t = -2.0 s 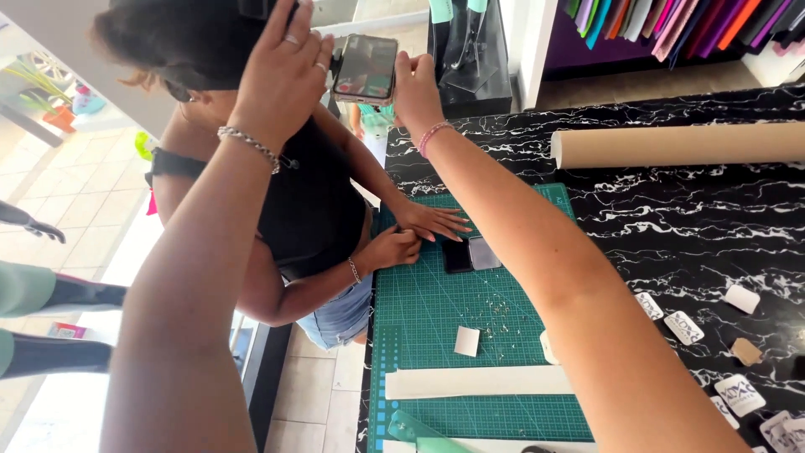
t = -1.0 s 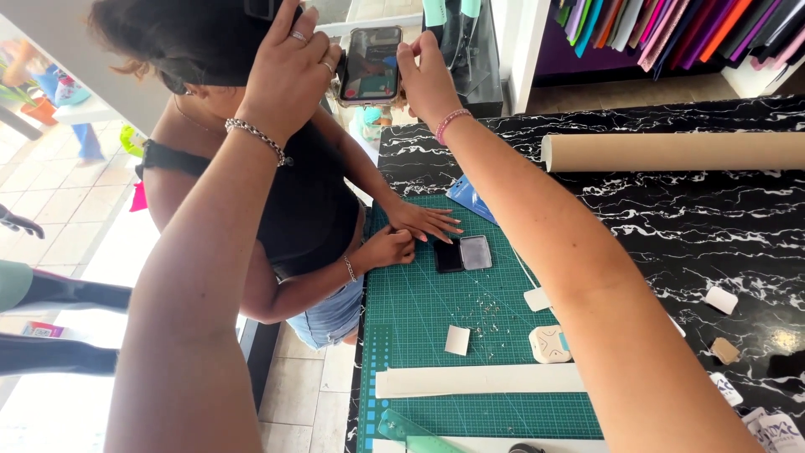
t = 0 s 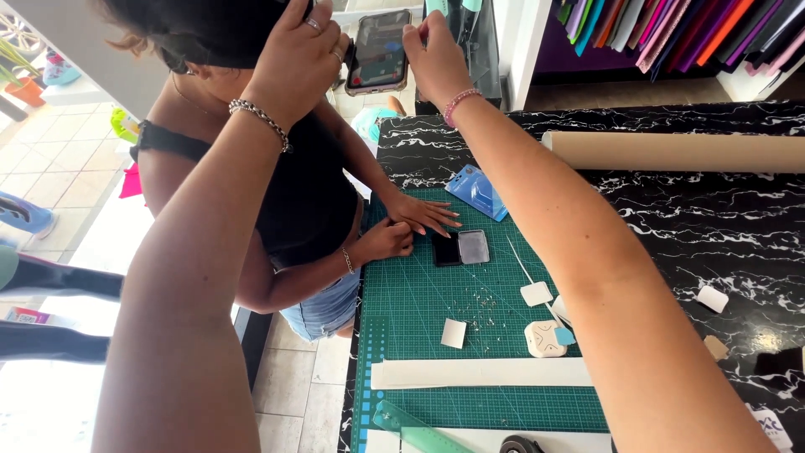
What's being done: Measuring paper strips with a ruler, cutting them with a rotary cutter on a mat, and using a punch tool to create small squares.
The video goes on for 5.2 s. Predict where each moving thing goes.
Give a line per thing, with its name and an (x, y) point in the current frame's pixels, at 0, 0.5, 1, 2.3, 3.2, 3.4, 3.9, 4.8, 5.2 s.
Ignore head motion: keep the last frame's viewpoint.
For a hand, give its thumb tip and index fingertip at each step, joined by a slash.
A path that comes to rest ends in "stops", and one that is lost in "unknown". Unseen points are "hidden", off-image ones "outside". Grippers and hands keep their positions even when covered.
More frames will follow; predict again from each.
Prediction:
smartphone: (379, 52) (376, 45) (369, 42) (361, 44) (358, 55) (355, 50) (350, 46) hidden hidden
left hand: (333, 55)/(344, 33) (309, 62)/(307, 91) (311, 43)/(329, 59) (318, 52)/(324, 49) (319, 96)/(329, 90) (309, 95)/(317, 89) (177, 20)/(184, 43) outside/(400, 452) outside
right hand: (409, 26)/(421, 44) (408, 25)/(417, 43) (402, 22)/(413, 40) (394, 25)/(405, 43) (408, 49)/(410, 69) (408, 47)/(407, 64) (391, 30)/(393, 51) outside/(494, 445) outside

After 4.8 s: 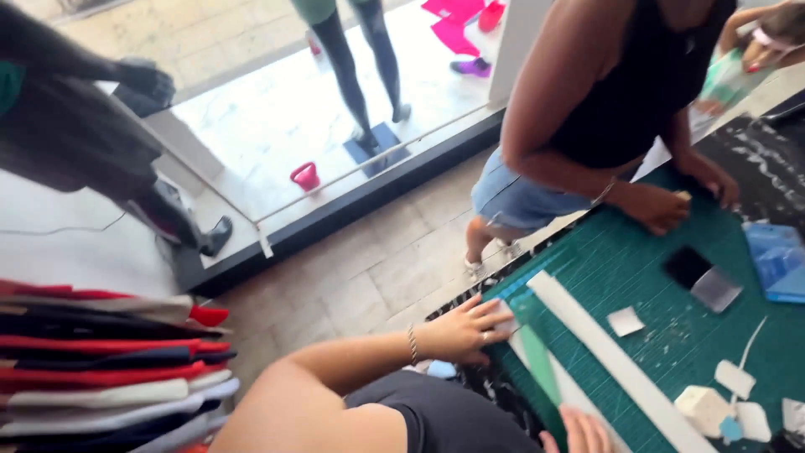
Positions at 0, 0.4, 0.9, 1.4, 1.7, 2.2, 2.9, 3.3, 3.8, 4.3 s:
green transparent ruler: (541, 365) (541, 365) (541, 365) (538, 381) (502, 382) (481, 380) (465, 388) stops
gray rotary cutter: (606, 446) (606, 446) (606, 446) (606, 446) (606, 446) (602, 452) (537, 388) (528, 380) (523, 373) (534, 360)
left hand: (482, 365)/(510, 334) (480, 359)/(502, 323) (495, 342)/(512, 321) (524, 366)/(542, 321) (518, 385)/(545, 332) (502, 379)/(544, 337) (495, 380)/(536, 335) stops
right hand: (547, 427)/(564, 410) (547, 434)/(564, 418) outside (515, 452)/(543, 450) (464, 416)/(496, 416) outside (522, 393)/(556, 393) (510, 387)/(543, 388) (502, 384)/(534, 380) (513, 377)/(542, 364)

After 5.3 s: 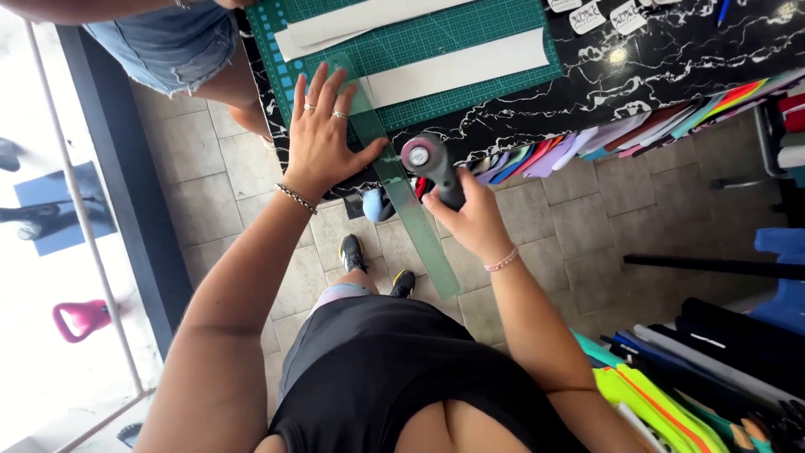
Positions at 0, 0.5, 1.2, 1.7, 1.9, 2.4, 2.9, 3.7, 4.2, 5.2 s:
green transparent ruler: (399, 186) (423, 176) (427, 178) (427, 181) (427, 177) (427, 178) (426, 176) (426, 180) (428, 173) (471, 166)
gray rotary cutter: (436, 169) (460, 194) (459, 119) (433, 105) (430, 103) (429, 103) (426, 98) (426, 61) (463, 193) (500, 179)
left hand: (390, 139)/(356, 87) (417, 133)/(393, 77) (426, 138)/(402, 75) (425, 137)/(399, 75) (424, 136)/(400, 74) (423, 134)/(398, 76) (424, 134)/(399, 76) (421, 139)/(396, 79) (431, 133)/(403, 72) (470, 123)/(441, 72)
right hand: (426, 202)/(440, 198) (438, 225)/(447, 206) (450, 142)/(468, 145) (432, 119)/(448, 127) (430, 120)/(447, 125) (426, 123)/(446, 132) (425, 120)/(443, 124) (422, 80)/(433, 91) (447, 223)/(457, 214) (492, 205)/(496, 195)

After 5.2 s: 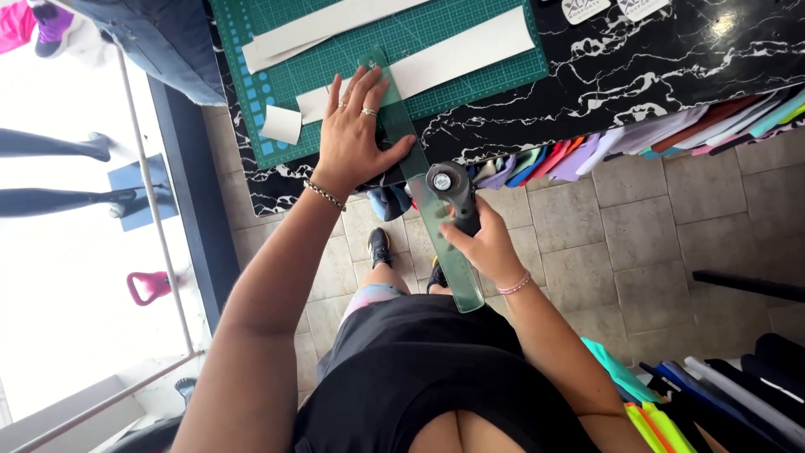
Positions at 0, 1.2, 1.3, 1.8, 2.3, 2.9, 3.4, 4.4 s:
green transparent ruler: (420, 182) (414, 186) (413, 186) (411, 181) (409, 185) (417, 187) (459, 168) (463, 168)
gray rotary cutter: (457, 196) (416, 105) (415, 103) (410, 101) (385, 55) (428, 217) (471, 199) (459, 88)
left hand: (416, 137)/(387, 82) (405, 137)/(377, 83) (405, 137)/(378, 82) (406, 138)/(377, 80) (403, 140)/(374, 82) (417, 147)/(385, 88) (457, 123)/(423, 65) (454, 120)/(424, 61)
right hand: (443, 224)/(451, 213) (416, 122)/(436, 133) (413, 122)/(433, 132) (410, 120)/(430, 128) (386, 74)/(400, 76) (425, 245)/(446, 219) (471, 222)/(488, 196) (460, 100)/(480, 114)

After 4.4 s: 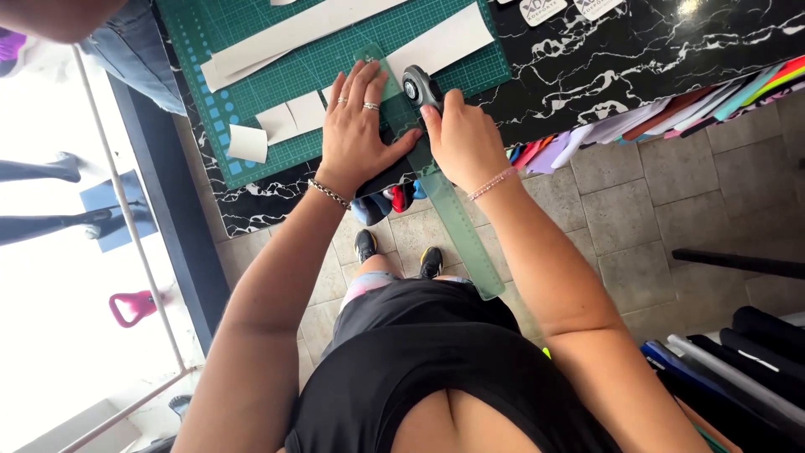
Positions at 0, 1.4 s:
gray rotary cutter: (425, 96) (445, 181)
right hand: (426, 108)/(448, 120) (427, 218)/(465, 178)

